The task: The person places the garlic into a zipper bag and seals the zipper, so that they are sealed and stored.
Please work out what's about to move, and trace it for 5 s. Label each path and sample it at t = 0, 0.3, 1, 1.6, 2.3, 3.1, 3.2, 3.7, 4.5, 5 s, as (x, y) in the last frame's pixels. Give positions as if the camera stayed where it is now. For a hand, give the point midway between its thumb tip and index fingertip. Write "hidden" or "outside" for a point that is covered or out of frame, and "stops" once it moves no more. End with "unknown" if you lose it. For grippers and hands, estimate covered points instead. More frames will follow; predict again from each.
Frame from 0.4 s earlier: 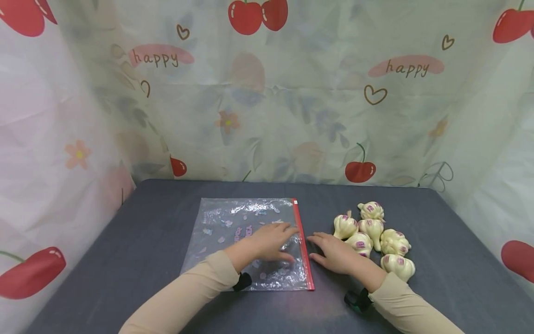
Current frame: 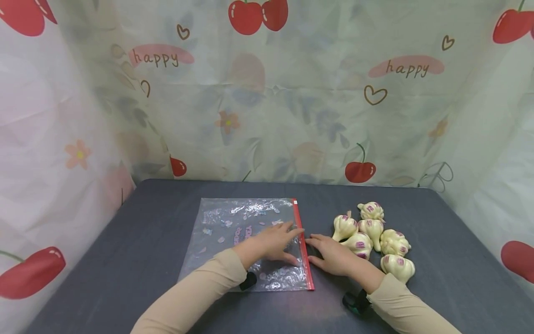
clear zipper bag with red seal: (249, 243) (248, 243) (249, 242) (249, 233) (246, 232) (246, 230) (246, 232) stops
left hand: (300, 242) (301, 241) (296, 244) (288, 233) (279, 231) (273, 224) (272, 224) (273, 226) (271, 223) (269, 223)
right hand: (305, 246) (302, 245) (297, 247) (296, 248) (296, 247) (297, 246) (297, 246) (299, 244) (321, 228) (340, 228)

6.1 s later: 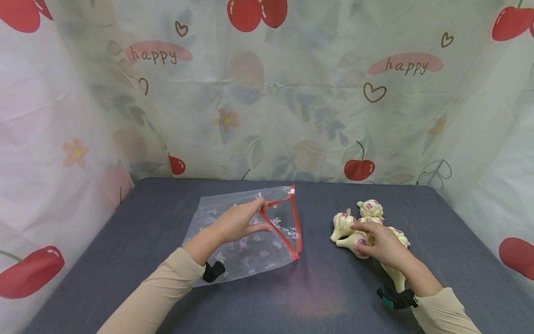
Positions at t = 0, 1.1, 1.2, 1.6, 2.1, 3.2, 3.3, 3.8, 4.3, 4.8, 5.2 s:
garlic bulb: (357, 243) (355, 237) (354, 235) (347, 229) (339, 223) (316, 219) (314, 219) (303, 220) (295, 222) (288, 224) (285, 225)
right hand: (350, 234) (350, 227) (349, 225) (343, 221) (336, 215) (314, 214) (311, 214) (301, 215) (293, 217) (286, 218) (282, 218)

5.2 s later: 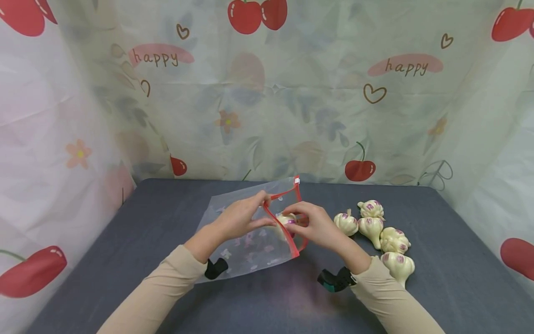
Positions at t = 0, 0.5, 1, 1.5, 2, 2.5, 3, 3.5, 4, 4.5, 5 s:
garlic bulb: (285, 225) (278, 233) (269, 234) stops
right hand: (283, 218) (281, 220) (284, 218) (295, 217) (310, 213) (328, 210) (339, 210) (342, 212) (340, 215) stops

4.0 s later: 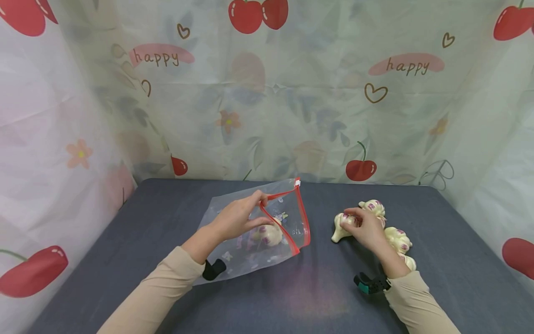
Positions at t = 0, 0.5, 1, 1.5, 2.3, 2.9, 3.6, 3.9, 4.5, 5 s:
garlic bulb: (345, 225) (344, 225) (344, 224) (344, 220) (343, 211) (343, 207) (341, 203) (340, 203) (333, 201) (325, 203)
right hand: (340, 215) (341, 216) (340, 217) (342, 213) (342, 205) (342, 202) (341, 198) (340, 197) (333, 197) (325, 199)

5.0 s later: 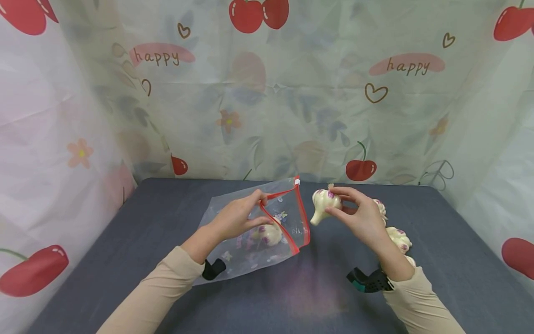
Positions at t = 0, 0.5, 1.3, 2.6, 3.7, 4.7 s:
garlic bulb: (325, 203) (315, 205) (301, 211) (288, 219) (274, 237) (274, 237)
right hand: (325, 199) (316, 201) (302, 206) (289, 215) (287, 222) (315, 213)

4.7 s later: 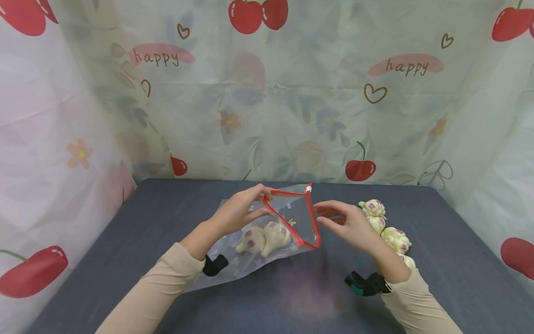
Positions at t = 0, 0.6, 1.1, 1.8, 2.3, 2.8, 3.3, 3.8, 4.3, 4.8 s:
garlic bulb: (406, 263) (406, 263) (406, 263) (406, 263) (406, 263) (395, 264) (395, 264) (390, 255) (385, 244) (381, 236)
right hand: (315, 213) (334, 213) (355, 220) (380, 234) (384, 242) (387, 247) (384, 249) (382, 241) (378, 230) (374, 221)

